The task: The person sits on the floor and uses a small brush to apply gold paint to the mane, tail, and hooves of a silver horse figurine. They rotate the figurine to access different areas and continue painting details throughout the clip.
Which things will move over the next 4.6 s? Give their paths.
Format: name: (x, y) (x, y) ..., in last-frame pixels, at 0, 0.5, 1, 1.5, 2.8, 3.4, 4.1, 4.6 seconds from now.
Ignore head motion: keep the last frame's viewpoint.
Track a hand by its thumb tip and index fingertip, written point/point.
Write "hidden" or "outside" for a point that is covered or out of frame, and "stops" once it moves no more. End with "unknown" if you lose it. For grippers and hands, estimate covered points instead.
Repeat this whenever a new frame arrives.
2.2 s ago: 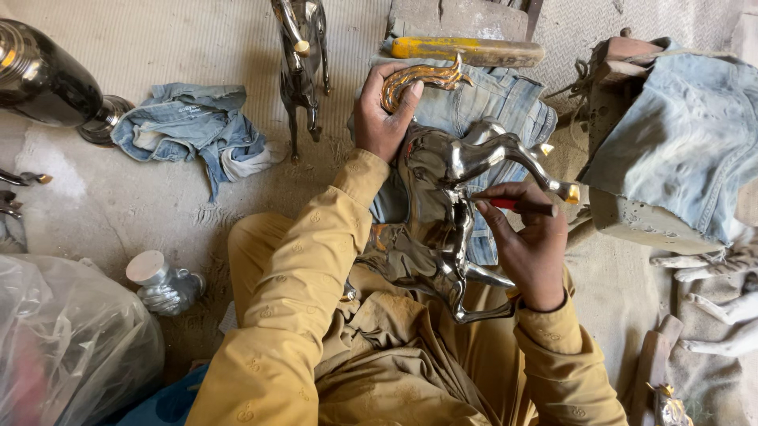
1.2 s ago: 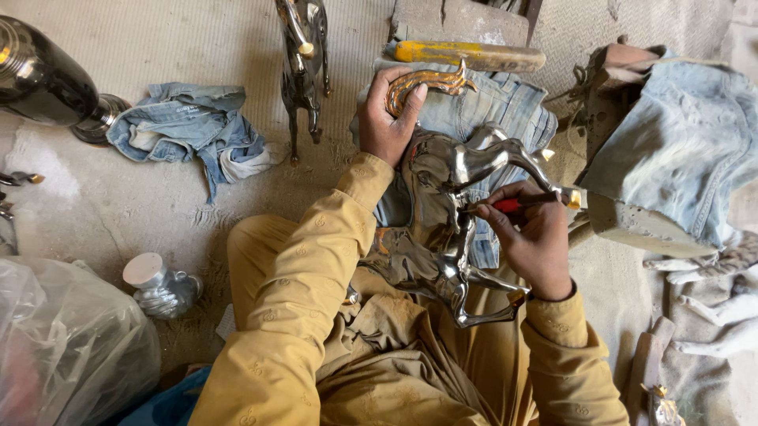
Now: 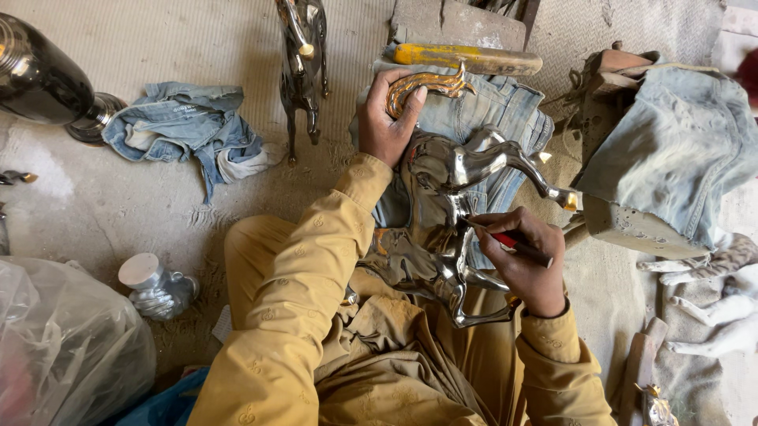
small red-handled brush tool: (506, 240) (506, 248) (502, 263) (499, 272) (500, 276) (501, 271) (500, 220) (502, 232)
right hand: (479, 231)/(487, 232) (480, 238)/(489, 238) (477, 252)/(486, 252) (475, 261)/(484, 259) (471, 276)/(482, 275) (476, 270)/(479, 267) (473, 217)/(482, 216) (476, 229)/(485, 230)

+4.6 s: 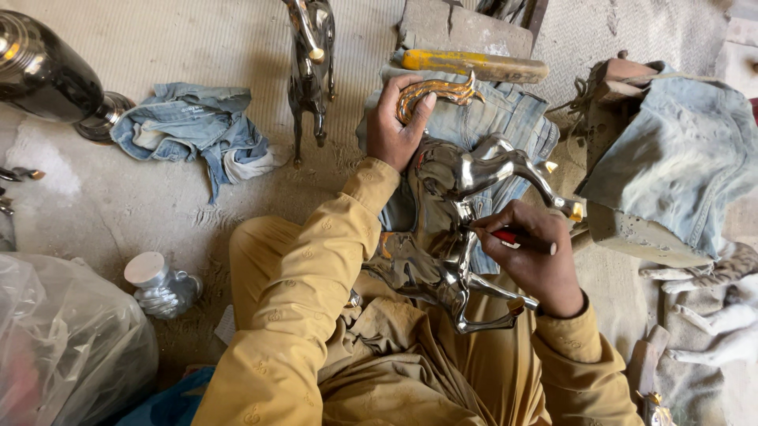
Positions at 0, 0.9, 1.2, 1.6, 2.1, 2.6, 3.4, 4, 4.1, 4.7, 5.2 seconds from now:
small red-handled brush tool: (507, 237) (501, 268) (500, 276) (499, 278) (498, 279) (497, 281) (494, 284) (513, 286) (504, 290) (499, 280) (496, 273)
right hand: (481, 234)/(490, 235) (475, 256)/(482, 255) (475, 264)/(481, 265) (476, 264)/(484, 263) (474, 265)/(484, 265) (474, 268)/(482, 268) (470, 277)/(480, 279) (487, 280)/(491, 273) (481, 288)/(484, 280) (473, 281)/(485, 278) (473, 281)/(480, 273)

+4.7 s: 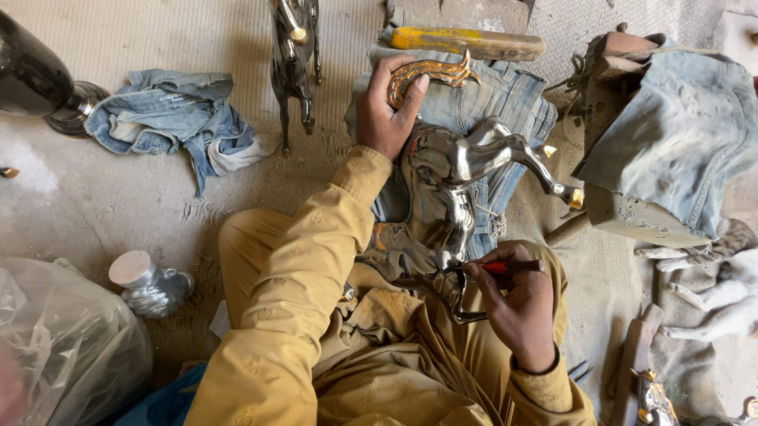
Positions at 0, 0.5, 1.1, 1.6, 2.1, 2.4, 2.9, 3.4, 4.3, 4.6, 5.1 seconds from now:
small red-handled brush tool: (497, 267) (494, 261) (501, 288) (501, 318) (493, 337) (493, 331) (502, 302) (493, 270) (496, 267) (495, 268) (500, 296)
right hand: (471, 269)/(482, 266) (470, 269)/(478, 261) (478, 293)/(486, 285) (476, 309)/(487, 304) (473, 321)/(482, 322) (475, 326)/(478, 320) (481, 299)/(480, 296) (468, 264)/(477, 259) (469, 271)/(478, 265) (470, 278)/(473, 272) (478, 295)/(483, 287)

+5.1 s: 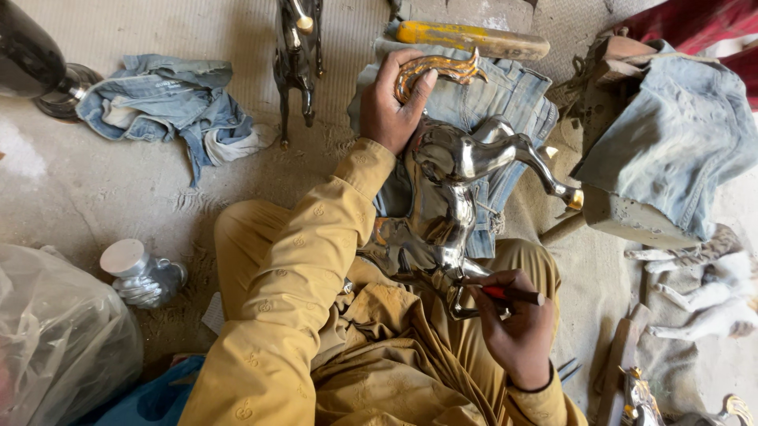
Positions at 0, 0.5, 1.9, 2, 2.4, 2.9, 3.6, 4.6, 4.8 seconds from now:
silver horse figurine with gold mane and tail: (441, 206) (439, 207) (438, 207) (436, 206) (432, 210) (431, 220) (477, 188) (497, 151) (499, 156)
small red-handled brush tool: (497, 292) (496, 310) (530, 337) (561, 313) (519, 273) (493, 280) (508, 261) (516, 222) (516, 231)
left hand: (433, 74)/(421, 56) (430, 73)/(420, 56) (426, 76)/(415, 57) (427, 73)/(416, 57) (335, 190)/(317, 158) (336, 246)/(310, 214) (400, 146)/(387, 100) (461, 113)/(465, 97) (453, 124)/(457, 100)
right hand: (475, 291)/(481, 283) (471, 303)/(481, 298) (499, 310)/(503, 315) (533, 286)/(543, 290) (497, 267)/(510, 265) (476, 278)/(487, 276) (494, 258)/(501, 263) (503, 217)/(511, 217) (499, 224)/(509, 226)

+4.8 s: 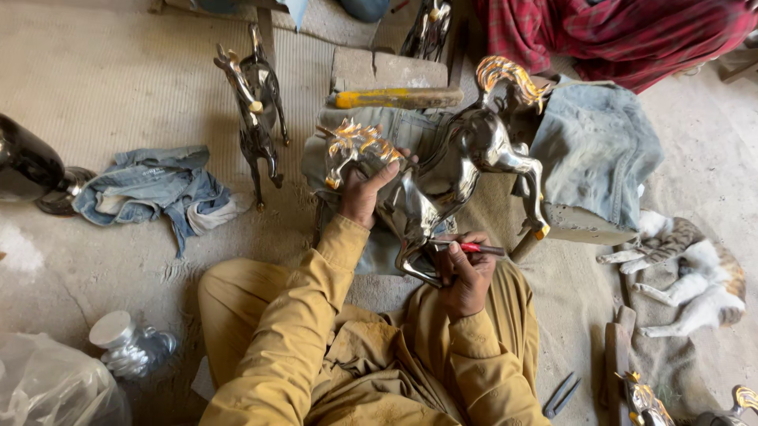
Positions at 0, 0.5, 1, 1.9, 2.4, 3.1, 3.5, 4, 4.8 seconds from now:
small red-handled brush tool: (471, 247) (447, 293) (444, 292) (452, 265) (453, 263) (465, 276) (443, 296) (442, 295) (446, 274)
left hand: (395, 164)/(396, 144) (399, 164)/(389, 126) (398, 163)/(389, 127) (396, 158)/(390, 130) (394, 160)/(389, 129) (393, 157)/(390, 129) (395, 155)/(400, 139) (394, 156)/(407, 150) (392, 153)/(407, 150)
right hand: (455, 244)/(465, 244) (432, 281)/(441, 283) (425, 282)/(436, 284) (440, 277)/(444, 270) (443, 281)/(448, 272) (455, 287)/(459, 283) (423, 286)/(432, 288) (419, 282)/(431, 286) (440, 286)/(434, 278)

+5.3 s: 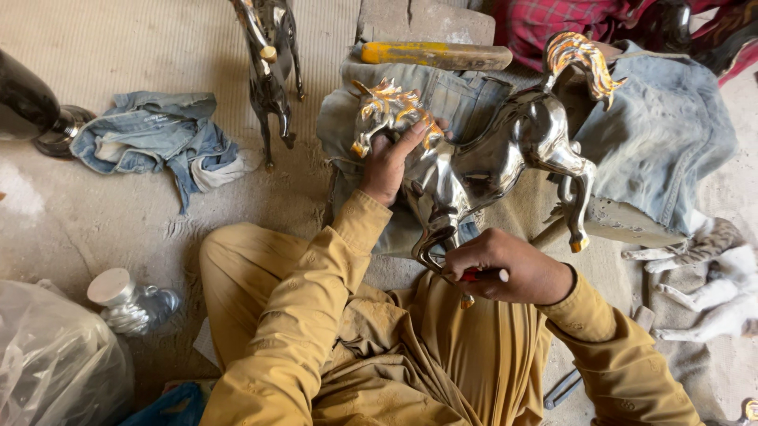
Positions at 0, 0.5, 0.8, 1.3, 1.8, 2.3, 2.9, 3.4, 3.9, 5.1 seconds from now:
small red-handled brush tool: (473, 277) (479, 283) (499, 295) (482, 315) (482, 315) (473, 312) (481, 316) (483, 315) (486, 315) (605, 211)
left hand: (420, 124)/(435, 116) (417, 126)/(422, 97) (417, 124)/(432, 116) (411, 126)/(419, 116) (410, 129)/(421, 126) (404, 126)/(415, 121) (405, 128)/(414, 116) (408, 126)/(416, 122) (392, 115)/(415, 122) (399, 119)/(409, 143)
right hand: (462, 289)/(466, 282) (467, 297)/(482, 290) (478, 299)/(484, 293) (460, 295)/(472, 304) (458, 293)/(472, 304) (456, 294)/(465, 304) (461, 296)/(470, 306) (463, 295)/(473, 306) (464, 292)/(474, 303) (602, 180)/(612, 189)

